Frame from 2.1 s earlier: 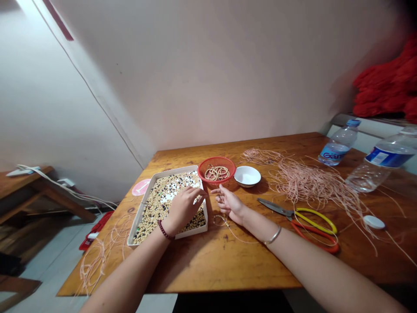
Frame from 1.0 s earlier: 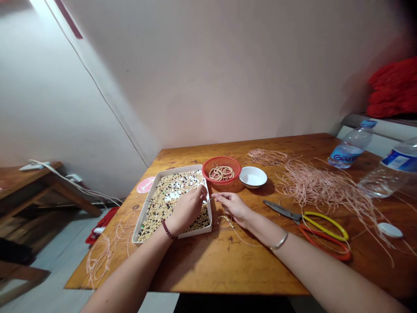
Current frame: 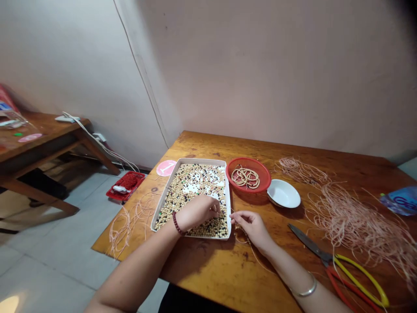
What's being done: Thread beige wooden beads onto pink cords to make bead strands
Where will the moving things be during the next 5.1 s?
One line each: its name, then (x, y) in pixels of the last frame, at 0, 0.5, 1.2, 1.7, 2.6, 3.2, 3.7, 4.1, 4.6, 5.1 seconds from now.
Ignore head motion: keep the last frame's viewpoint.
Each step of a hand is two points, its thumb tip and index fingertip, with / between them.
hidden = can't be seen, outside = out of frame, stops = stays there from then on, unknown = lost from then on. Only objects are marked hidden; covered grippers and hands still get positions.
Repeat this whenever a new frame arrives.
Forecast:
pink cord partly strung with beige beads: (238, 230) (237, 227) (236, 217) stops
left hand: (216, 215)/(218, 216) (217, 212)/(218, 209) (216, 211)/(219, 209) (220, 213)/(221, 207) (222, 217)/(223, 209) stops
right hand: (233, 213)/(230, 219) (235, 211)/(235, 221) (226, 211)/(240, 221) (226, 212)/(241, 223) stops

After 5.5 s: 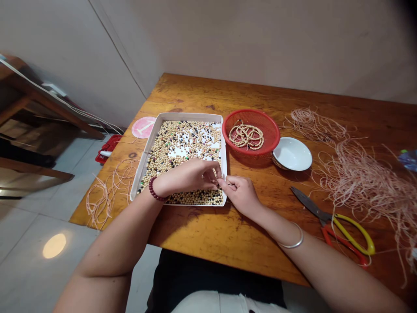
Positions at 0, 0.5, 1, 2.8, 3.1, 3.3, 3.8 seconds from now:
left hand: (216, 189)/(218, 182) (213, 180)/(217, 174) (213, 182)/(218, 176) (212, 166)/(213, 165) (194, 159)/(197, 161) (191, 159)/(196, 163) (176, 151)/(181, 150)
right hand: (220, 181)/(236, 192) (222, 180)/(239, 191) (222, 180)/(238, 191) (233, 175)/(235, 189) unknown

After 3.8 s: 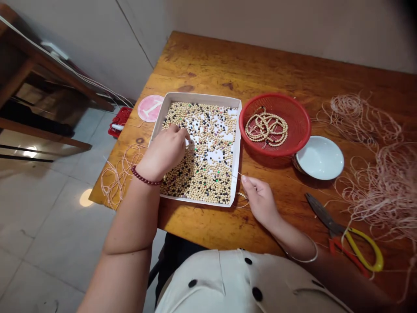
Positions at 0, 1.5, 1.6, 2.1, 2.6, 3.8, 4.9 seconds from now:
left hand: (184, 142)/(190, 141) (215, 174)/(215, 161) (215, 173)/(215, 161) (217, 174)/(216, 169) (219, 171)/(217, 173) (216, 173)/(215, 177) (226, 178)/(227, 179)
right hand: (244, 178)/(252, 195) (249, 179)/(260, 196) (249, 179)/(260, 196) (253, 176)/(259, 194) (259, 176)/(261, 195) (264, 172)/(265, 192) (243, 176)/(251, 191)

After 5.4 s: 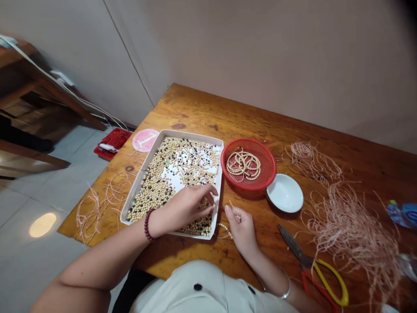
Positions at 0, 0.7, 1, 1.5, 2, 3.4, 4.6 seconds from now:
pink cord partly strung with beige beads: (227, 229) (228, 227) (227, 225) (228, 223) (229, 222) (231, 234) (228, 244)
left hand: (214, 210)/(216, 204) (215, 206)/(216, 197) (215, 207)/(216, 197) (214, 205)/(214, 202) (218, 206)/(216, 205) (48, 205)/(66, 211) (35, 216)/(48, 218)
right hand: (225, 210)/(233, 226) (226, 210)/(236, 225) (226, 210)/(236, 226) (225, 210)/(238, 226) (226, 210)/(236, 227) (234, 210)/(234, 223) (228, 215)/(236, 224)

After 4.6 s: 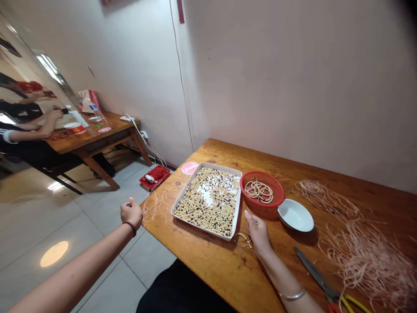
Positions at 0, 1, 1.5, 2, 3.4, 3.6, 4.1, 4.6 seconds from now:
pink cord partly strung with beige beads: (246, 238) (246, 239) (242, 233) (241, 229) (238, 220) stops
left hand: (132, 198)/(133, 203) (149, 195)/(144, 188) (212, 192)/(215, 193) (222, 224)/(225, 219) (226, 217)/(227, 210) stops
right hand: (246, 212)/(253, 226) (247, 205)/(252, 219) (248, 201)/(252, 216) (237, 205)/(240, 217) (232, 207)/(239, 220) stops

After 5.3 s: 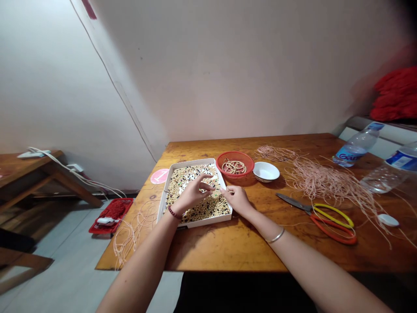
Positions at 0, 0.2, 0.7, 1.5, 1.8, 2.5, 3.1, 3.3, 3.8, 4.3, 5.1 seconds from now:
left hand: (212, 194)/(213, 178) (215, 194)/(214, 177) (216, 194)/(214, 178) (217, 194)/(216, 180) (217, 194)/(217, 179) (216, 195)/(217, 180) (218, 194)/(218, 181) (218, 193)/(219, 181) (218, 193)/(219, 182) (218, 193)/(218, 180) (220, 199)/(216, 198)
right hand: (221, 189)/(230, 198) (220, 190)/(230, 199) (220, 189)/(229, 199) (220, 189)/(229, 199) (220, 190)/(229, 199) (220, 189)/(229, 199) (222, 189)/(229, 199) (222, 189)/(229, 199) (222, 188)/(228, 198) (221, 188)/(230, 198) (227, 184)/(224, 200)

